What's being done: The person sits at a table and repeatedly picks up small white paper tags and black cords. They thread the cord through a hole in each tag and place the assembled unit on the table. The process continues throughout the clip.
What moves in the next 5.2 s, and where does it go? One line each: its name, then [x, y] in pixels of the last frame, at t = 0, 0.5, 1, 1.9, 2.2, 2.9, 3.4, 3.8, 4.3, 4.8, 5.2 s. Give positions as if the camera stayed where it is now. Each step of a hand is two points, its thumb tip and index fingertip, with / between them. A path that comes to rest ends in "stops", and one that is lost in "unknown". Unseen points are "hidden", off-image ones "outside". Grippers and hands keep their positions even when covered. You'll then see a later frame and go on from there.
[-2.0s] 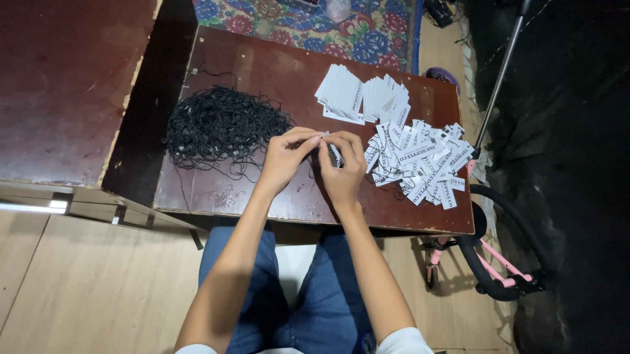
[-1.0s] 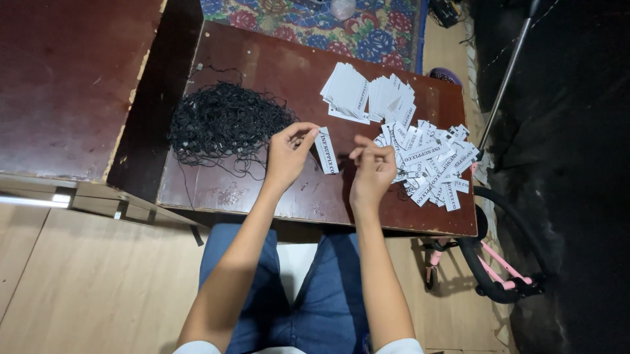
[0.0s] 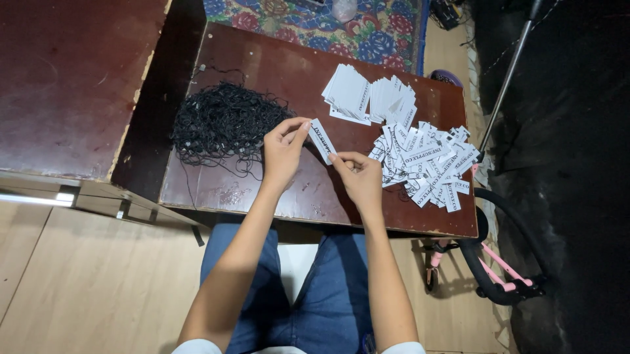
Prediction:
white paper tag: [322, 142] [319, 134] [319, 132] [328, 152] [327, 147] [340, 142] [420, 144] hidden hidden hidden hidden
black cord: [325, 149] [331, 155] [332, 154] [323, 148] [321, 151] [340, 156] [428, 155] hidden hidden hidden hidden
black cord: hidden hidden hidden hidden hidden hidden hidden hidden [299, 146] [340, 146] [346, 144]
left hand: [307, 126]/[311, 122] [299, 120]/[305, 115] [296, 119]/[300, 113] [318, 135]/[321, 129] [317, 132]/[319, 127] [310, 127]/[311, 113] [263, 123]/[267, 121] [272, 123]/[275, 122] [290, 122]/[293, 120] [326, 139]/[321, 141] [314, 128]/[309, 130]
right hand: [332, 158]/[333, 158] [340, 164]/[341, 165] [344, 166]/[346, 163] [323, 144]/[327, 145] [323, 153]/[326, 148] [347, 161]/[350, 152] [432, 159]/[437, 148] [411, 153]/[418, 143] [303, 155]/[306, 150] [364, 135]/[367, 134] [382, 135]/[384, 135]

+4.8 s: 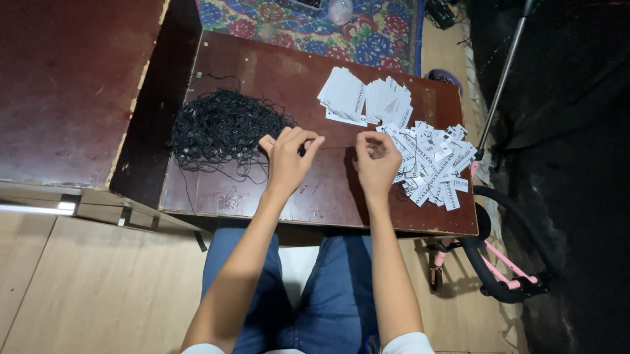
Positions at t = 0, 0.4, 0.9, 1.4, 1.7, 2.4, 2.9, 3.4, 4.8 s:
black cord: [337, 148] [342, 146] [318, 147] [312, 153] [311, 153] [300, 137] [302, 138] [304, 140] [316, 151]
white paper tag: hidden hidden hidden hidden hidden [359, 116] [362, 114] [361, 129] [330, 144]
left hand: [322, 141]/[317, 143] [310, 131]/[305, 133] [284, 120]/[288, 123] [288, 122]/[291, 117] [277, 117]/[284, 109] [305, 129]/[309, 123] [310, 132]/[311, 125] [311, 133]/[313, 129] [317, 144]/[322, 137]
right hand: [360, 136]/[363, 135] [378, 135]/[380, 135] [344, 152]/[347, 154] [334, 163]/[339, 162] [334, 165]/[338, 163] [353, 121]/[358, 110] [354, 115]/[357, 113] [374, 117]/[386, 91] [323, 143]/[326, 137]

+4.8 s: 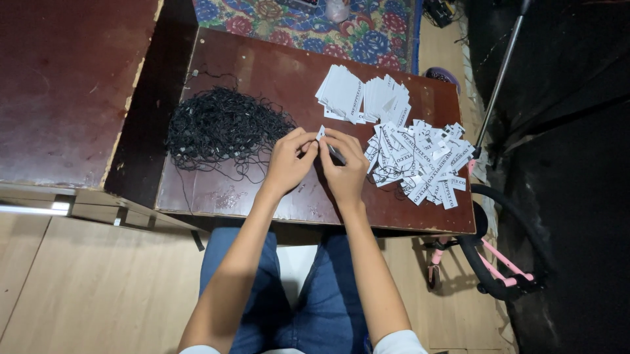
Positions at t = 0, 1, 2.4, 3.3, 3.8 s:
black cord: [314, 150] [320, 144] [330, 156] [319, 155] [316, 147]
white paper tag: [329, 144] [329, 148] [317, 131] [296, 125] [318, 142]
left hand: [316, 143]/[320, 136] [316, 139]/[317, 136] [295, 124]/[296, 121] [268, 118]/[276, 108] [304, 129]/[308, 121]
right hand: [322, 143]/[324, 136] [333, 140]/[337, 139] [366, 157]/[367, 156] [352, 161]/[356, 160] [322, 135]/[330, 130]

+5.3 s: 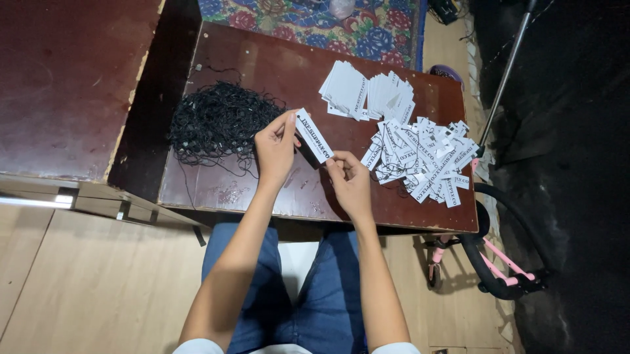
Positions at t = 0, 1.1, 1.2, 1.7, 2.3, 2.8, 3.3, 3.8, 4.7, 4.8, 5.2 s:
white paper tag: [314, 137] [447, 162] [446, 159] hidden hidden hidden hidden hidden hidden hidden hidden
black cord: hidden hidden hidden [292, 119] [294, 117] [329, 107] [343, 121] [312, 158] [327, 151] stops
left hand: [294, 116]/[303, 110] [299, 130]/[294, 109] [298, 131]/[291, 107] [291, 130]/[291, 117] [294, 131]/[289, 109] [302, 123]/[302, 118] [298, 123]/[298, 120] [274, 114]/[279, 115] [327, 150]/[327, 143] [328, 151]/[328, 144] [340, 107]/[349, 97]
right hand: [328, 162]/[326, 160] [432, 159]/[458, 153] [429, 152]/[455, 141] [300, 118]/[298, 106] [298, 109]/[299, 108] [367, 97]/[360, 98] [404, 116]/[399, 118] [339, 160]/[339, 160] [332, 149]/[333, 144] [334, 149]/[335, 145] [342, 148]/[343, 150]

